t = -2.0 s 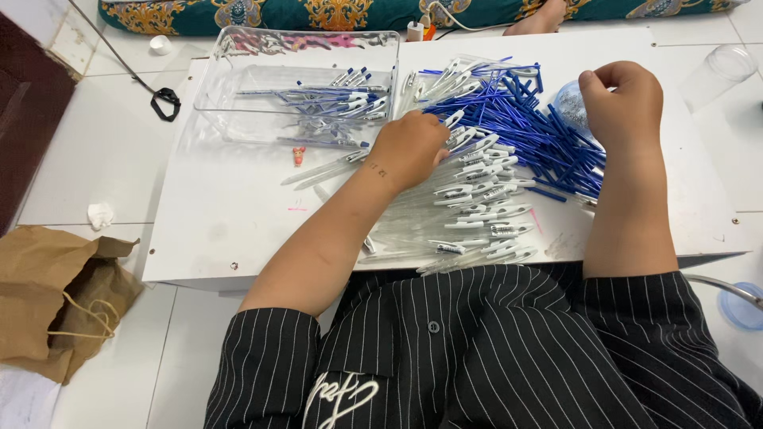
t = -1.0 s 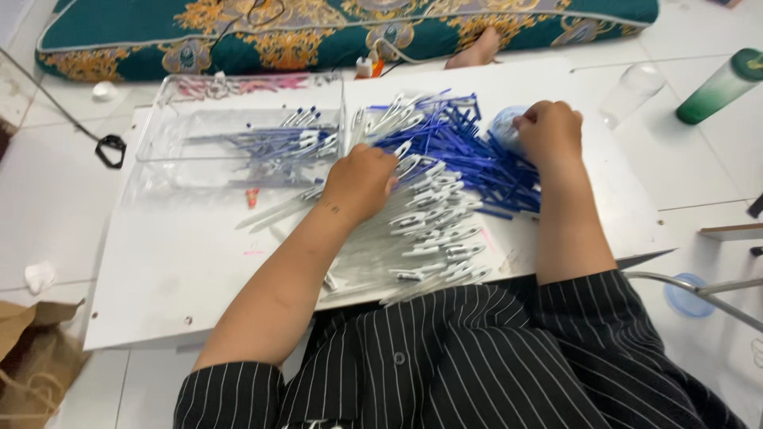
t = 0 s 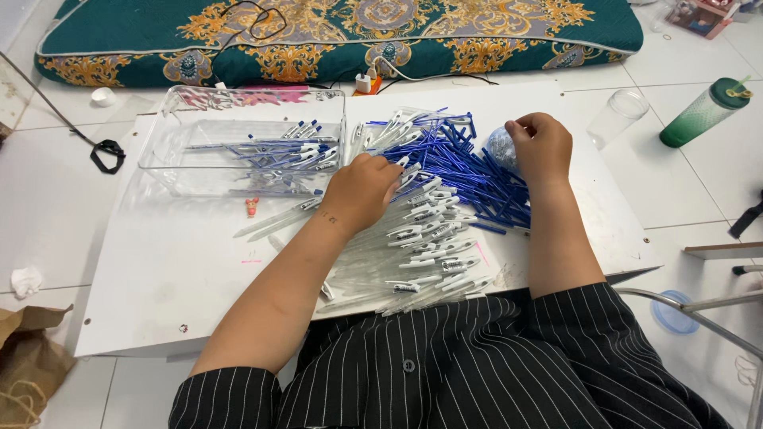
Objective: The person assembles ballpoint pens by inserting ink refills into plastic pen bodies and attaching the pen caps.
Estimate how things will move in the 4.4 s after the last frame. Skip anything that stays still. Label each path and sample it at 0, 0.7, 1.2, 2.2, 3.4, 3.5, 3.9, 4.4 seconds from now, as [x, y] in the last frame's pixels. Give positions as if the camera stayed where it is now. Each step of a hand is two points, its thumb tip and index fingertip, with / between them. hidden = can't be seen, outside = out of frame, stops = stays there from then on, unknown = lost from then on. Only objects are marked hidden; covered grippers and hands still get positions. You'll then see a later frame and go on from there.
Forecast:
right hand: [512, 125]/[515, 127] [448, 138]/[449, 144] [429, 148]/[427, 150] [451, 152]/[449, 153] [502, 119]/[503, 126] [510, 117]/[509, 125] [492, 124]/[495, 131] [453, 164]/[458, 167]

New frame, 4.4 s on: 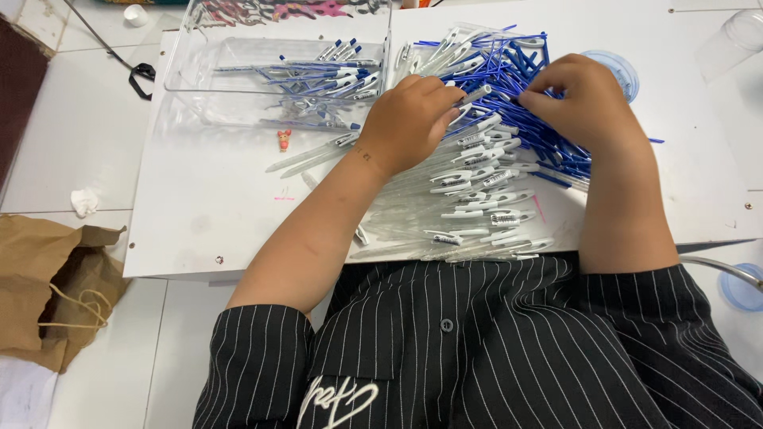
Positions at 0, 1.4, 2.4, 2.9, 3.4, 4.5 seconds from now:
dark blue pen plunger: hidden [499, 94] [487, 97] [499, 78] [494, 92] hidden
left hand: [454, 114]/[461, 99] [454, 118]/[463, 103] [459, 122]/[473, 103] [457, 104]/[461, 83] [457, 115]/[462, 87] [411, 44]/[398, 50]
right hand: [521, 97]/[527, 102] [516, 90]/[514, 94] [501, 90]/[485, 93] [515, 83]/[513, 90] [502, 89]/[495, 101] [626, 38]/[621, 54]

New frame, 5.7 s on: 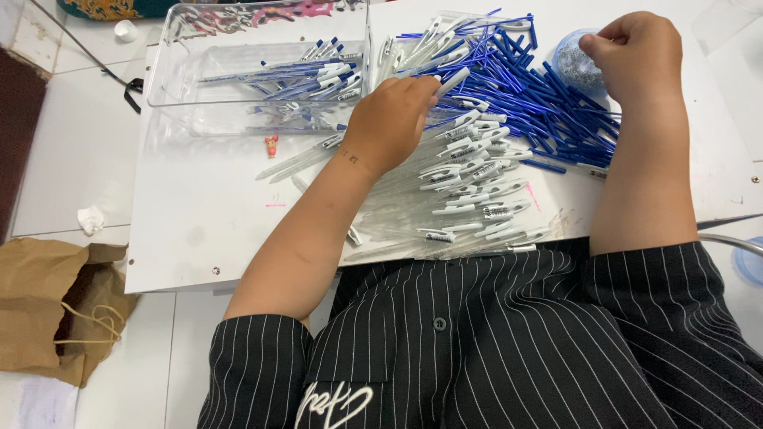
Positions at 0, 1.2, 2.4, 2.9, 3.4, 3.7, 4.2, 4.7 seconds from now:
clear pen body with white clip: [446, 87] [460, 100] [453, 91] [457, 92] stops
thin blue ink refill: hidden hidden [529, 49] [552, 43] [522, 58] hidden hidden hidden
left hand: [426, 101]/[432, 99] [437, 112]/[453, 109] stops
right hand: [585, 40]/[592, 49] [488, 87]/[487, 89] [556, 25]/[563, 46] outside/[598, 30] [541, 21]/[545, 48] [515, 56]/[522, 49] [534, 69]/[541, 70] [537, 29]/[533, 44]

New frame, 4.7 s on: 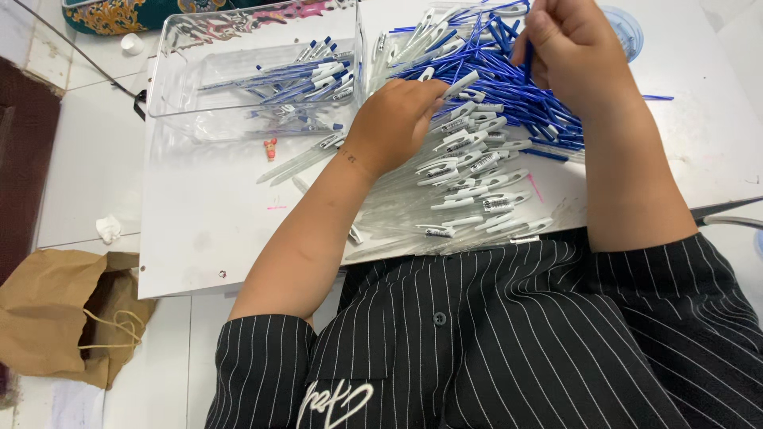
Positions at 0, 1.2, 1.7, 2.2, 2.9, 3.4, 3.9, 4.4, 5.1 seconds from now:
clear pen body with white clip: [454, 87] [445, 86] [442, 83] [444, 73] [449, 98] [448, 78] [453, 78] [454, 81] hidden
dark blue pen plunger: [528, 57] [472, 64] [473, 66] [475, 58] [488, 53] [498, 50] [495, 56] [493, 62] hidden
left hand: [434, 105]/[445, 101] [440, 104]/[437, 105] [441, 97]/[438, 104] [438, 91]/[443, 73] [442, 108]/[451, 98] [433, 92]/[447, 72] [441, 97]/[450, 76] [443, 102]/[454, 80] [359, 63]/[380, 27]
right hand: [531, 14]/[528, 30] [473, 67]/[471, 50] [454, 88]/[448, 76] [479, 60]/[470, 52] [463, 87]/[443, 69] [501, 50]/[488, 43] [482, 49]/[473, 65] [495, 57]/[496, 46] [534, 22]/[525, 25]

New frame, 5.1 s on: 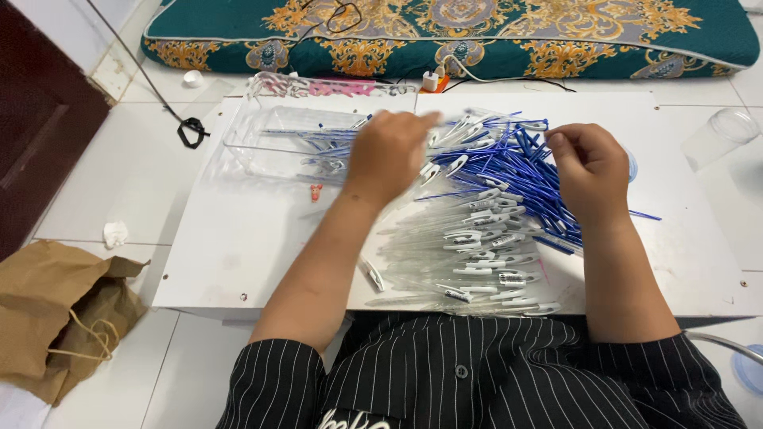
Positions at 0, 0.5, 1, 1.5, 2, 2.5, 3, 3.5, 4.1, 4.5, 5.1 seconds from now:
thin blue ink refill: hidden hidden hidden hidden hidden [490, 169] [509, 150] [529, 141] [549, 154] [559, 157] hidden
left hand: [417, 138]/[440, 116] [363, 140]/[384, 123] [397, 119]/[403, 111] [403, 91]/[397, 100] [421, 86]/[406, 89] [426, 98]/[418, 107] [393, 99]/[394, 105] [438, 163]/[452, 166] [462, 149]/[469, 144] [468, 137]/[474, 134] [470, 140]/[474, 136]
right hand: [557, 138]/[550, 139] [592, 142]/[586, 144] [543, 158]/[543, 155] [531, 165]/[521, 154] [521, 177]/[519, 171] [515, 164]/[513, 159] [537, 146]/[530, 139] [561, 137]/[556, 132] [582, 154]/[577, 153] [596, 155]/[591, 155] [589, 178]/[587, 171]

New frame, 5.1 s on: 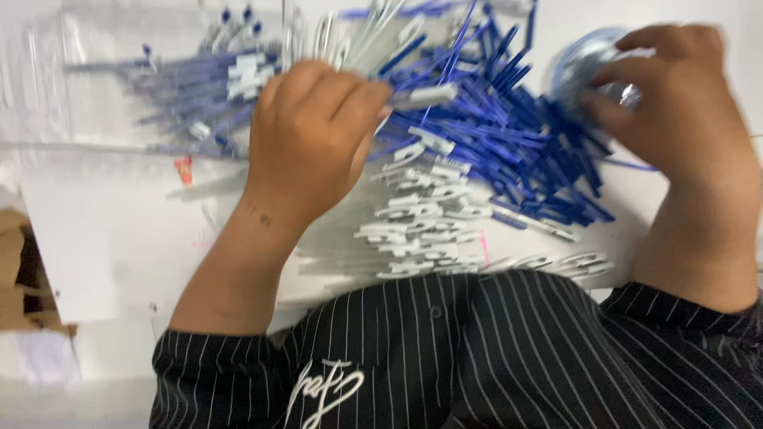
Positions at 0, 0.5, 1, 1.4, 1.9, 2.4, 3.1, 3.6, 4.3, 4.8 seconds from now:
clear pen body with white clip: [403, 99] [418, 125] [385, 224] [441, 274] [418, 251] [392, 235] [405, 237] [414, 251] stops
thin blue ink refill: hidden hidden hidden hidden hidden hidden hidden [602, 258] [589, 241] [562, 253]
dark blue pen plunger: hidden hidden hidden hidden hidden hidden hidden [588, 179] [494, 240] [479, 249]
left hand: [378, 102]/[381, 102] [355, 101]/[371, 134] [340, 211]/[358, 218] [413, 270]/[423, 273] [385, 246]/[403, 248] [367, 241]/[383, 234] [377, 235]/[393, 228] [387, 246]/[405, 245] [392, 252]/[404, 249] [397, 255]/[407, 250]
right hand: [586, 96]/[586, 83] [626, 54]/[625, 53] unknown

